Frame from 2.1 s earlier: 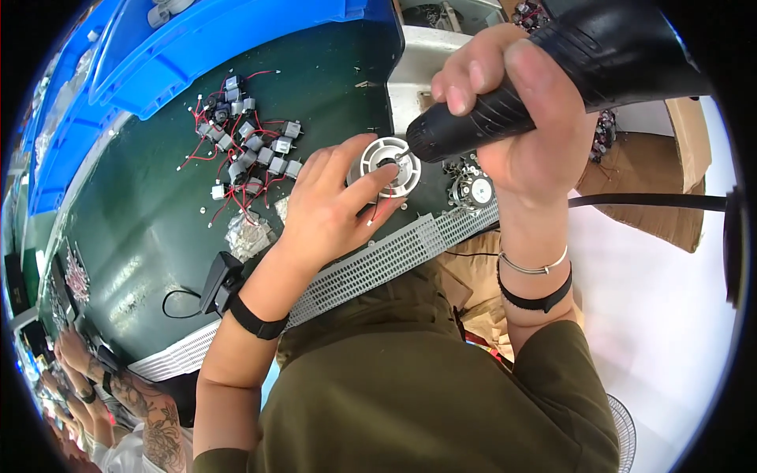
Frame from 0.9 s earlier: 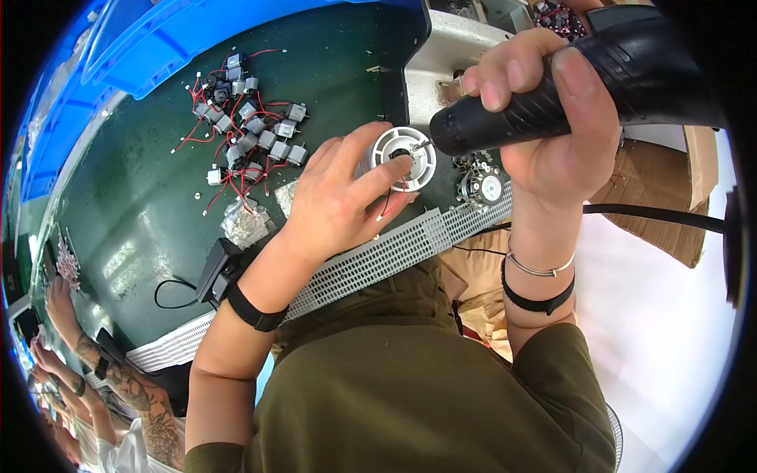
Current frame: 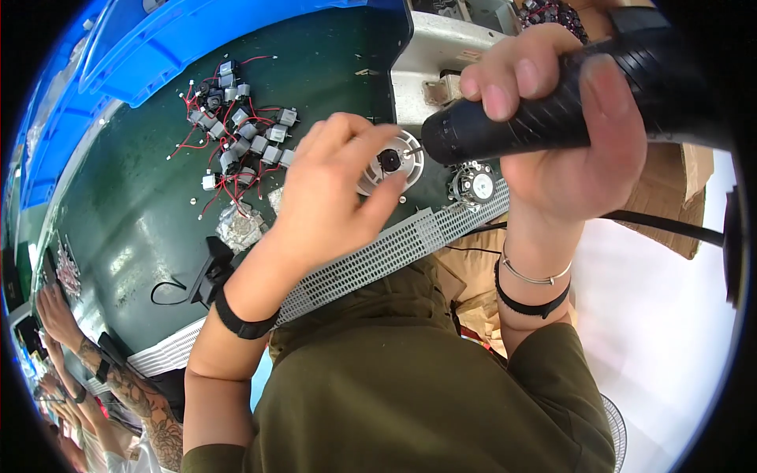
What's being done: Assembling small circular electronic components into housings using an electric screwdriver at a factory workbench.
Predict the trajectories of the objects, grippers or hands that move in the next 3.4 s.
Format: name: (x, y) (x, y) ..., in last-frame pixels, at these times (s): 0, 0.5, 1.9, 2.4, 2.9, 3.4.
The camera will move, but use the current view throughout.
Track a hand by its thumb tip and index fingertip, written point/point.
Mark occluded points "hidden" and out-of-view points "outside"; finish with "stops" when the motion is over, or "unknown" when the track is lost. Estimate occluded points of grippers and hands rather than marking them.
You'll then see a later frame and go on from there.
black electric screwdriver: (577, 102) (552, 81) outside stops
round white plastic housing: (393, 162) (393, 162) (103, 186) (95, 193) (85, 203) (85, 203)
round white plastic housing: hidden hidden hidden hidden outside (383, 161)
small motor with red wires: hidden hidden hidden hidden (309, 127) (400, 149)
left hand: (387, 172)/(394, 145) (341, 160)/(348, 138) (115, 187)/(87, 174) outside outside (388, 197)/(376, 140)
right hand: (632, 88)/(549, 80) (568, 59)/(508, 74) (303, 106)/(284, 75) (301, 103)/(284, 81) (326, 153)/(318, 116) (413, 164)/(413, 128)

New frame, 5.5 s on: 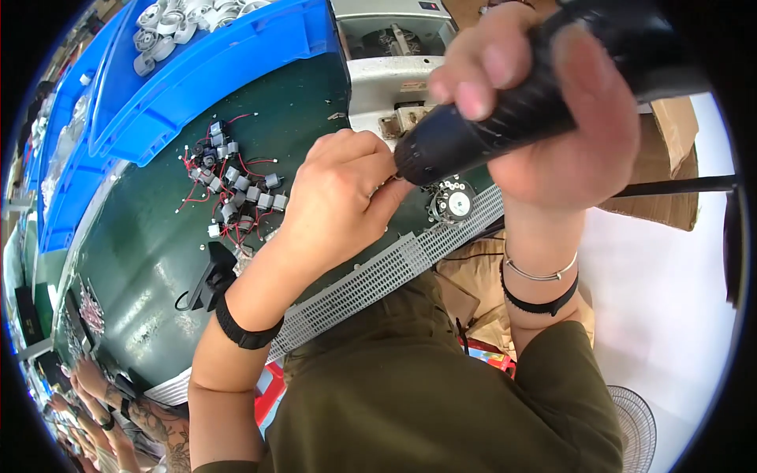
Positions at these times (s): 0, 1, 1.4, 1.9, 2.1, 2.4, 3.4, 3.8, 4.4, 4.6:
black electric screwdriver: (544, 89) (533, 65) (539, 84) (486, 85) (473, 82) (473, 85) (489, 76) (471, 27) outside outside
round white plastic housing: hidden (357, 194) (357, 194) (361, 192) (362, 192) (362, 192) (367, 189) (337, 198) (133, 255) (133, 255)
small motor with red wires: hidden (357, 194) (357, 194) (358, 192) (358, 193) (357, 193) (358, 191) (232, 222) (116, 263) hidden
left hand: (393, 188)/(387, 166) (321, 201)/(318, 173) (340, 225)/(336, 192) (367, 222)/(360, 197) (369, 221)/(361, 198) (369, 221)/(363, 199) (374, 222)/(365, 198) (341, 220)/(317, 191) (94, 172)/(77, 156) (130, 61)/(123, 46)
right hand: (530, 33)/outside (495, 46)/(493, 16) (500, 81)/(491, 50) (397, 32)/outside (506, 87)/outside (502, 100)/outside (376, 99)/(384, 25) outside (300, 181)/(283, 172) (294, 155)/(270, 137)

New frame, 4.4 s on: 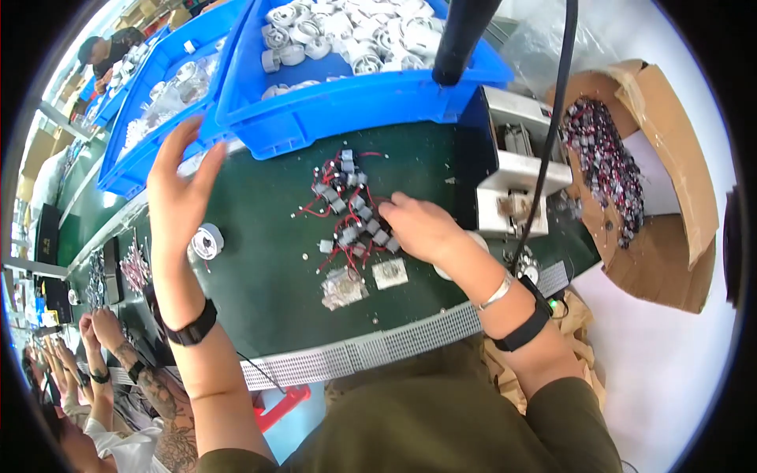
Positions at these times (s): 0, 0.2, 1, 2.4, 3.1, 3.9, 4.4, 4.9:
black electric screwdriver: (464, 30) (464, 30) (464, 30) (464, 30) (464, 30) (464, 30) (491, 60) (619, 191)
small motor with red wires: hidden hidden (417, 199) (483, 242) (465, 248) (466, 248) (462, 253) (459, 250)
left hand: (214, 143)/(195, 118) (274, 54)/(266, 35) (282, 90)/(274, 83) (458, 281)/(466, 229) (460, 268)/(457, 230) (455, 297)/(465, 268) (457, 276)/(465, 253) (451, 275)/(461, 251)
right hand: (402, 226)/(387, 214) (412, 204)/(397, 182) (420, 207)/(414, 181) (488, 256)/(484, 235) (472, 258)/(476, 245) (522, 156)/(557, 119) (475, 1)/outside (596, 175)/(593, 168)

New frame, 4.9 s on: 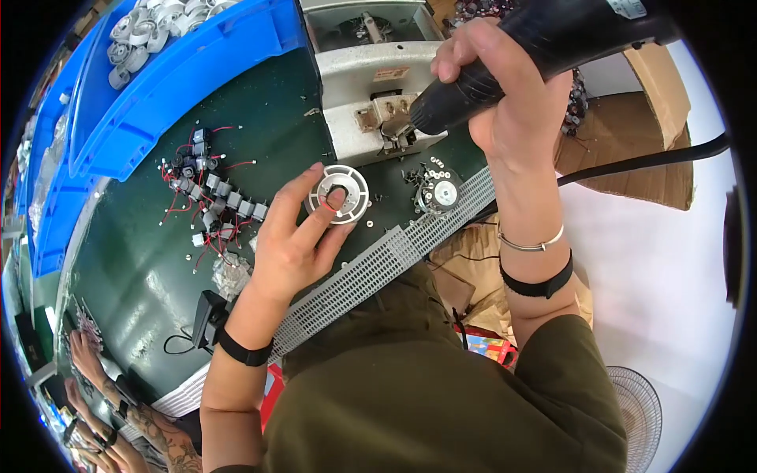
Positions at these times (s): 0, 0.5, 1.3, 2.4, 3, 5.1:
black electric screwdriver: (535, 50) (523, 53) (510, 84) (498, 89) (459, 20) (261, 16)
round white plastic housing: (338, 194) (341, 196) (344, 192) (350, 193) (203, 201) hidden
left hand: (343, 223)/(339, 194) (345, 226)/(341, 196) (350, 223)/(343, 197) (355, 224)/(347, 195) (226, 217)/(178, 203) (352, 224)/(347, 165)
right hand: (484, 34)/(477, 27) (461, 48)/(458, 51) (464, 80)/(432, 108) (371, 119)/(365, 61) outside (371, 198)/(356, 178)

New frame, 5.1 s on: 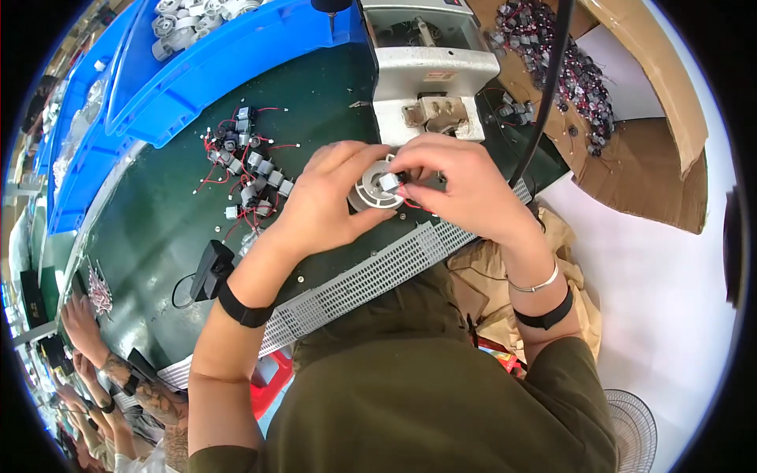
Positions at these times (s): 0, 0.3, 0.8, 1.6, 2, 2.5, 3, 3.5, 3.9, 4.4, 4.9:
black electric screwdriver: (331, 5) (331, 5) (331, 5) (558, 60) (570, 85) (564, 90) (545, 111) (501, 92) (500, 96) (495, 95) (489, 94)
left hand: (385, 211)/(388, 154) (384, 214)/(374, 147) (389, 208)/(390, 180) (379, 207)/(376, 182) (377, 209)/(377, 180) (382, 209)/(379, 181) (384, 205)/(379, 179) (389, 207)/(382, 182) (390, 211)/(382, 182) (374, 180)/(374, 168) (371, 187)/(363, 156)
right hand: (408, 187)/(397, 166) (404, 180)/(381, 159) unknown

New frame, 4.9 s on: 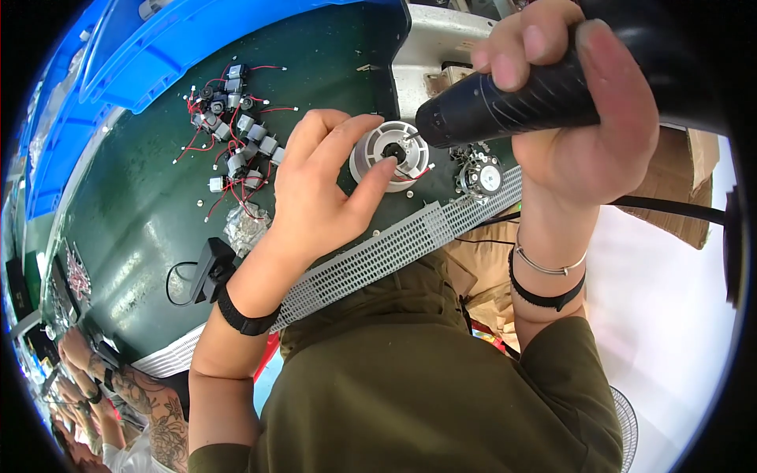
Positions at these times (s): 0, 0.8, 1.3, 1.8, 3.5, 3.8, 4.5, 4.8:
black electric screwdriver: (570, 86) (547, 78) (567, 77) outside stops
round white plastic housing: (395, 154) (394, 157) (396, 156) (104, 187) hidden (77, 223) stops
round white plastic housing: hidden hidden hidden hidden (157, 0) (388, 163) stops
small motor with red wires: (394, 154) (391, 158) (395, 157) (105, 186) hidden hidden hidden hidden
small motor with red wires: hidden hidden hidden hidden (325, 52) (434, 107) (398, 153) (391, 158)
left hand: (383, 164)/(376, 127) (391, 199)/(395, 164) (402, 192)/(400, 165) (119, 179)/(92, 173) (144, 25)/outside (385, 203)/(370, 156) (395, 193)/(386, 124) (393, 191)/(390, 132)
right hand: (612, 25)/outside outside (541, 50)/outside (365, 49)/(400, 2) (326, 78)/(301, 34) (442, 131)/(444, 83) (420, 161)/(408, 135) (407, 175)/(401, 160)

